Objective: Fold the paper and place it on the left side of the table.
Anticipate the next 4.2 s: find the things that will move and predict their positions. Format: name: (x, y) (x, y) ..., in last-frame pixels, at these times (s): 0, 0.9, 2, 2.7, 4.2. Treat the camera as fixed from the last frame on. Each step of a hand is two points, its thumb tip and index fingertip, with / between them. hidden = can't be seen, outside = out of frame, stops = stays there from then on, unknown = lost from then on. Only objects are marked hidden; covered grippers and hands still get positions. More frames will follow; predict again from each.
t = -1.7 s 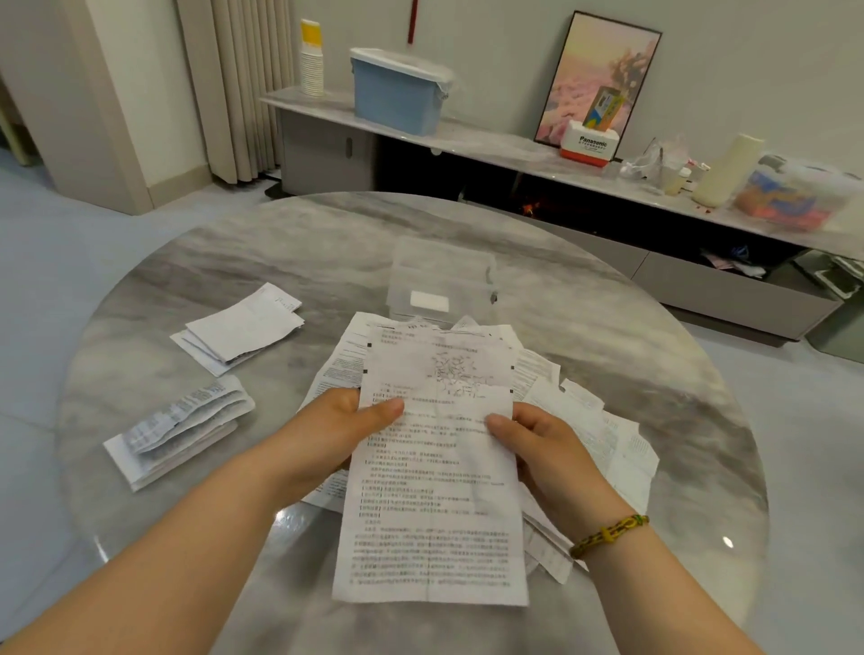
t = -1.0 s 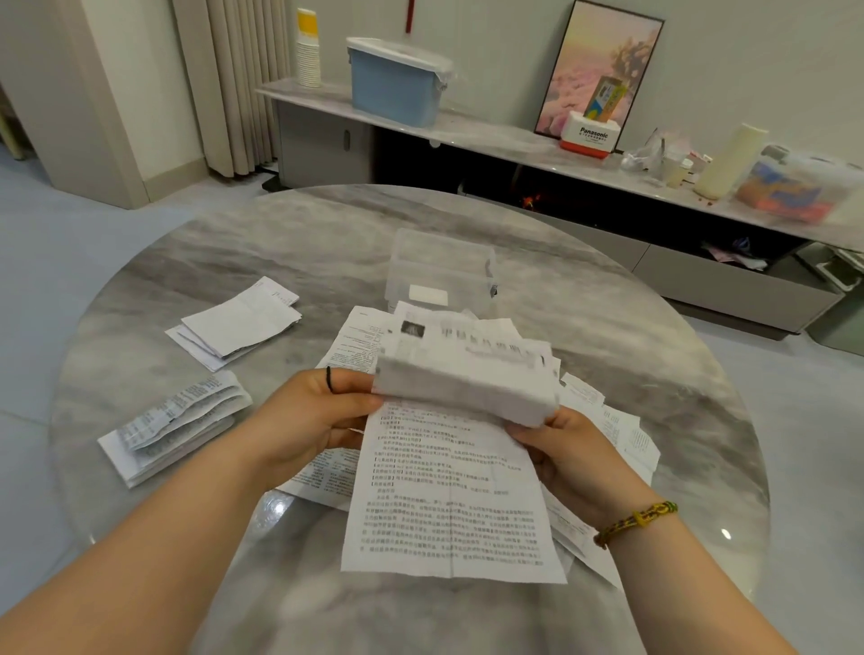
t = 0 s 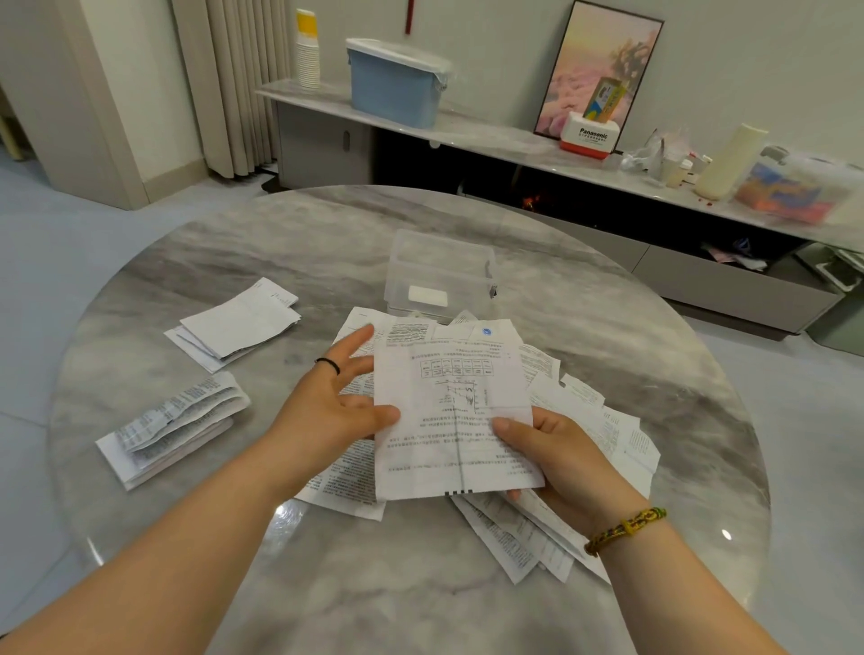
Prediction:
white leaflet with diagrams: (454, 420) (461, 426) (453, 424) (323, 322) (239, 318)
left hand: (398, 408)/(378, 317) (387, 408)/(403, 408) (382, 392)/(389, 381) (184, 399)/(194, 370) (194, 392)/(214, 362)
right hand: (484, 422)/(465, 428) (501, 414)/(483, 408) (491, 423)/(477, 414) (365, 324)/(353, 317) (281, 281)/(303, 265)

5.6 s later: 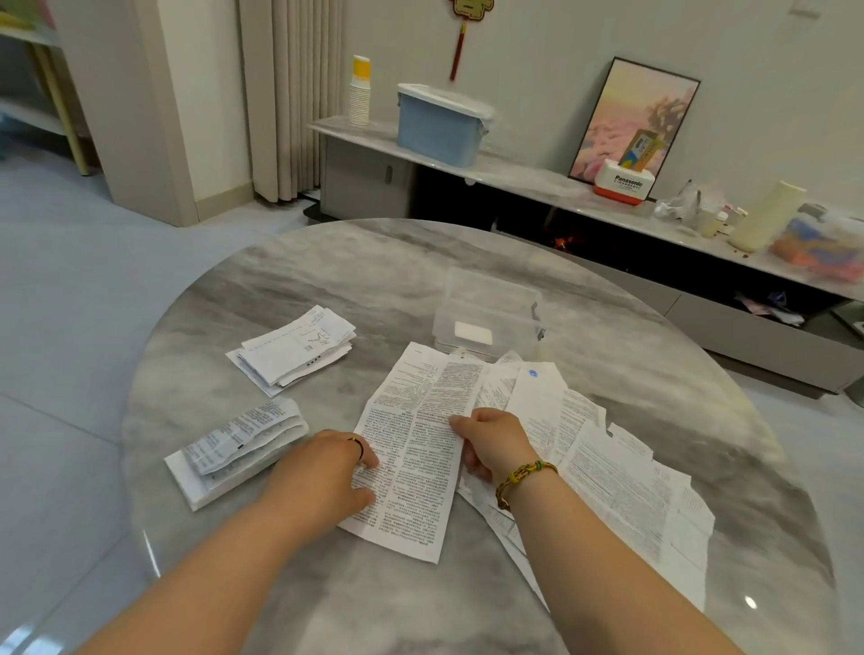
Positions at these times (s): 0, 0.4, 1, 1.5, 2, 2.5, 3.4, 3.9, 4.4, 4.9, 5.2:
long two-column printed leaflet: (416, 446) (447, 486) (491, 460) (499, 466) (484, 490) (493, 458) (500, 478) (482, 453) (489, 456) (494, 428) (390, 371)
left hand: (382, 473)/(388, 438) (386, 419)/(391, 448) (441, 424)/(470, 423) (432, 407)/(470, 426) (449, 438)/(455, 385) (442, 444)/(461, 440) (426, 432)/(460, 446) (432, 432)/(430, 407) (442, 444)/(441, 425) (280, 377)/(292, 384) (250, 426)/(254, 397)
right hand: (449, 419)/(470, 436) (491, 445)/(492, 459) (541, 456)/(518, 456) (541, 445)/(529, 447) (556, 412)/(534, 401) (517, 461)/(503, 448) (522, 462)/(526, 466) (546, 419)/(509, 431) (527, 439)/(511, 439) (530, 432)/(513, 417) (433, 372)/(412, 356)

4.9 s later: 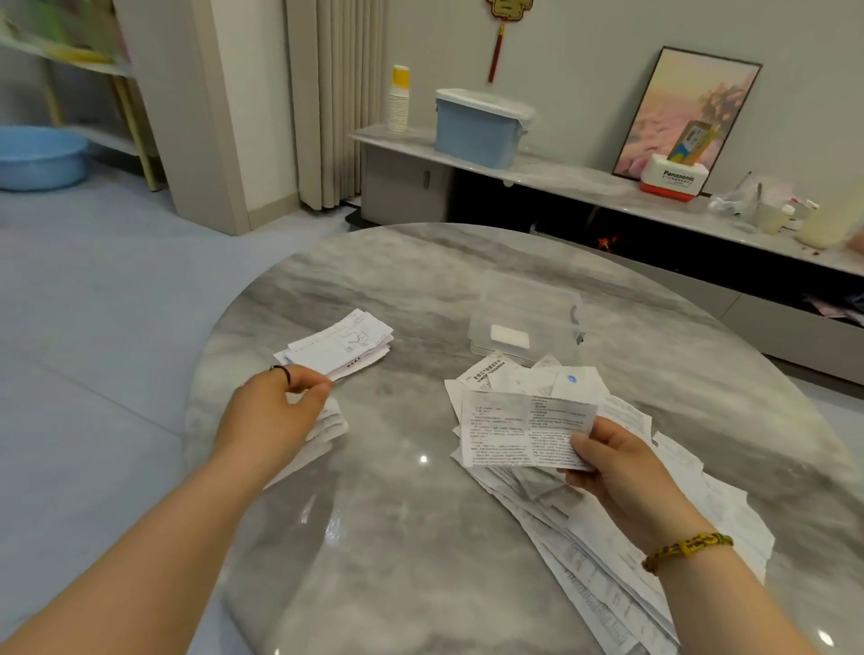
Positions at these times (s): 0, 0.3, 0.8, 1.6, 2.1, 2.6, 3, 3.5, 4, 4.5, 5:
long two-column printed leaflet: (527, 431) (424, 372) (333, 341) stops
printed leaflet with blue logo: (587, 388) (587, 388) (587, 388) (587, 388) (587, 388) (587, 388) (587, 388) (573, 435) (568, 437) (595, 370) (520, 478)
left hand: (321, 376)/(332, 383) (294, 421)/(297, 394) (291, 422)/(305, 386) (297, 411)/(311, 376) (358, 401)/(373, 383) (453, 456)/(459, 417) (457, 467)/(462, 416) (457, 470)/(461, 420) (458, 471)/(461, 420) (466, 432)/(462, 393) (462, 427)/(480, 451)
right hand: (565, 436)/(547, 420) (466, 374)/(446, 357) (378, 321)/(356, 318) (367, 313)/(375, 299) (499, 363)/(494, 358) (601, 437)/(617, 425) (569, 410)/(607, 395) (591, 419)/(639, 407) (628, 406)/(629, 392) (675, 320)/(675, 324) (598, 402)/(595, 402)

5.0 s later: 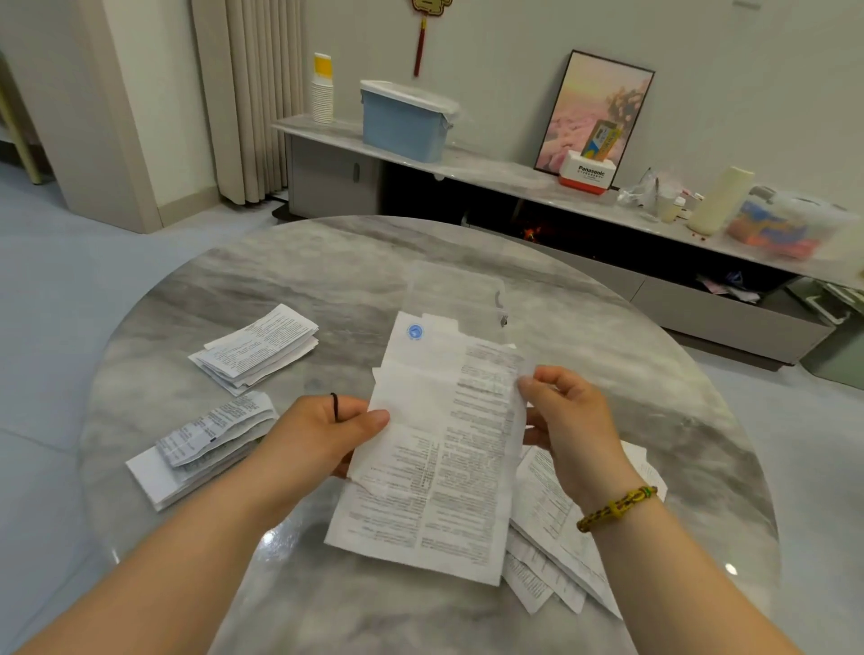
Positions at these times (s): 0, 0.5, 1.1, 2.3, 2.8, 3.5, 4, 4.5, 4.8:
printed leaflet with blue logo: (439, 452) (444, 462) (468, 461) (442, 455) (439, 484) (413, 466) (240, 375) (191, 449) (189, 450)
left hand: (386, 411)/(404, 432) (385, 416)/(408, 415) (372, 410)/(414, 426) (404, 437)/(415, 417) (407, 427)/(414, 440) (365, 420)/(370, 418) (130, 469)/(107, 413) (183, 480)/(149, 396) (183, 481)/(156, 394)
right hand: (513, 376)/(509, 376) (471, 438)/(457, 426) (493, 428)/(492, 424) (450, 464)/(439, 451) (456, 470)/(448, 456) (431, 457)/(415, 447) (279, 365)/(263, 360) (233, 425)/(233, 416) (230, 418)/(239, 383)

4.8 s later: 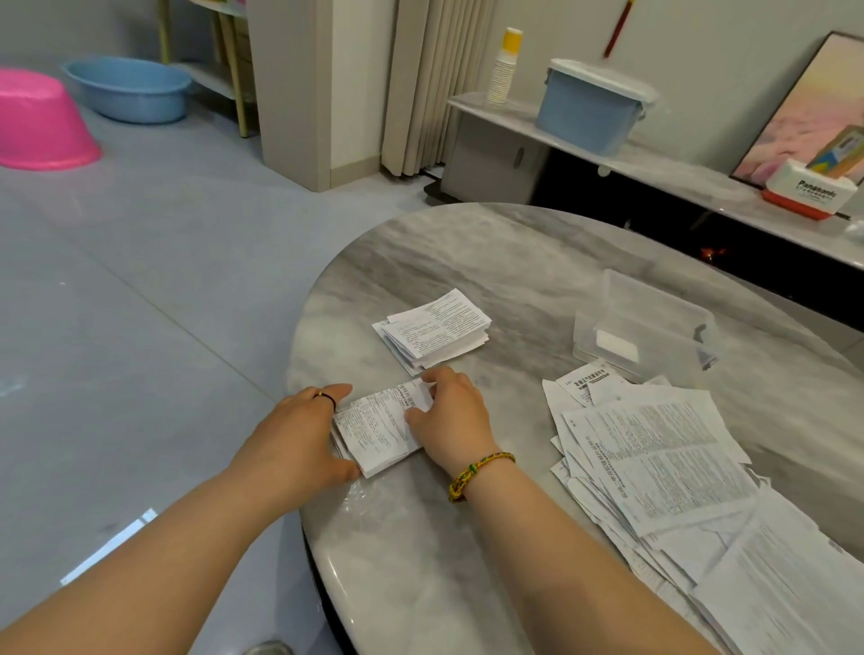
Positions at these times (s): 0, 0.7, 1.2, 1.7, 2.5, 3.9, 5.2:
printed leaflet with blue logo: (381, 425) (374, 426) (403, 439) stops
printed leaflet with table and blue logo: (783, 581) (783, 581) (783, 581) (783, 581) (751, 592) (728, 507) (710, 515)
left hand: (368, 453)/(355, 360) (389, 449)/(374, 372) (448, 433)/(424, 357) (583, 527)/(588, 479) (666, 594)/(658, 516) (655, 483)/(701, 489) (659, 468)/(673, 445)
right hand: (411, 400)/(419, 366) (398, 395)/(409, 370) (490, 392)/(497, 376) (764, 557)/(763, 532) (831, 592)/(816, 574) (768, 538)/(755, 524) (727, 542)/(724, 544)

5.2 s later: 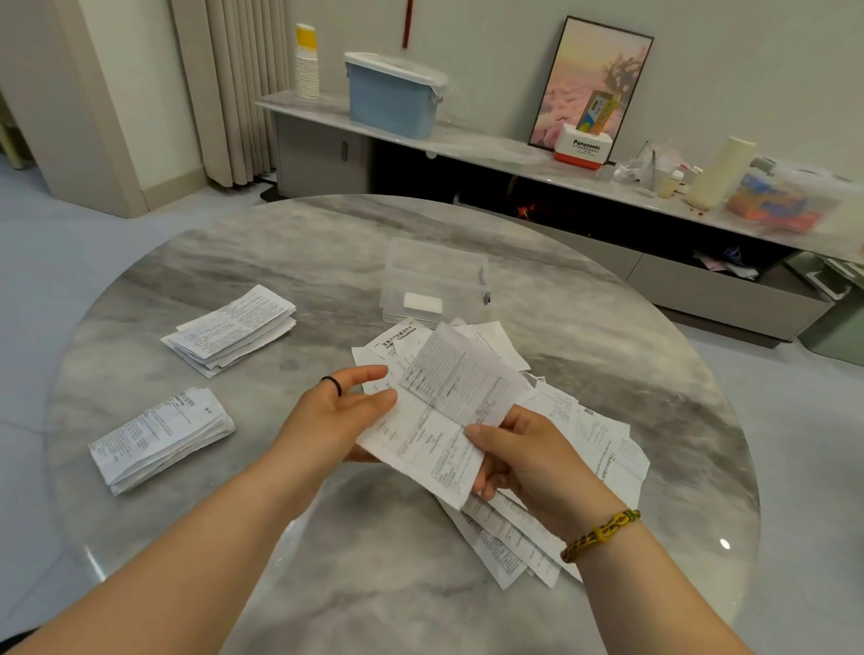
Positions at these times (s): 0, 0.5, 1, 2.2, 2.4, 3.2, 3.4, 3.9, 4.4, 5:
printed leaflet with table and blue logo: (443, 412) (444, 412) (438, 443) (119, 403) (118, 422) (141, 424) (141, 425) (134, 429) stops
wide leaflet with dense text: (493, 344) (493, 344) (493, 344) (493, 344) (493, 344) (493, 344) (493, 344) (493, 344) (493, 344) (429, 368)
left hand: (396, 387)/(397, 364) (397, 413)/(420, 404) (404, 419)/(404, 416) (134, 481)/(130, 387) (118, 478)/(141, 421) (177, 460)/(158, 399) (178, 459)/(159, 396) (232, 425)/(225, 365) (354, 460)/(353, 402) (359, 400)/(365, 389)
right hand: (460, 429)/(451, 430) (461, 429)/(442, 417) (483, 397)/(458, 394) (209, 389)/(187, 383) (195, 400)/(179, 396) (202, 406)/(229, 366) (229, 388)/(245, 356) (383, 388)/(386, 371) (467, 413)/(463, 373) (491, 384)/(476, 394)

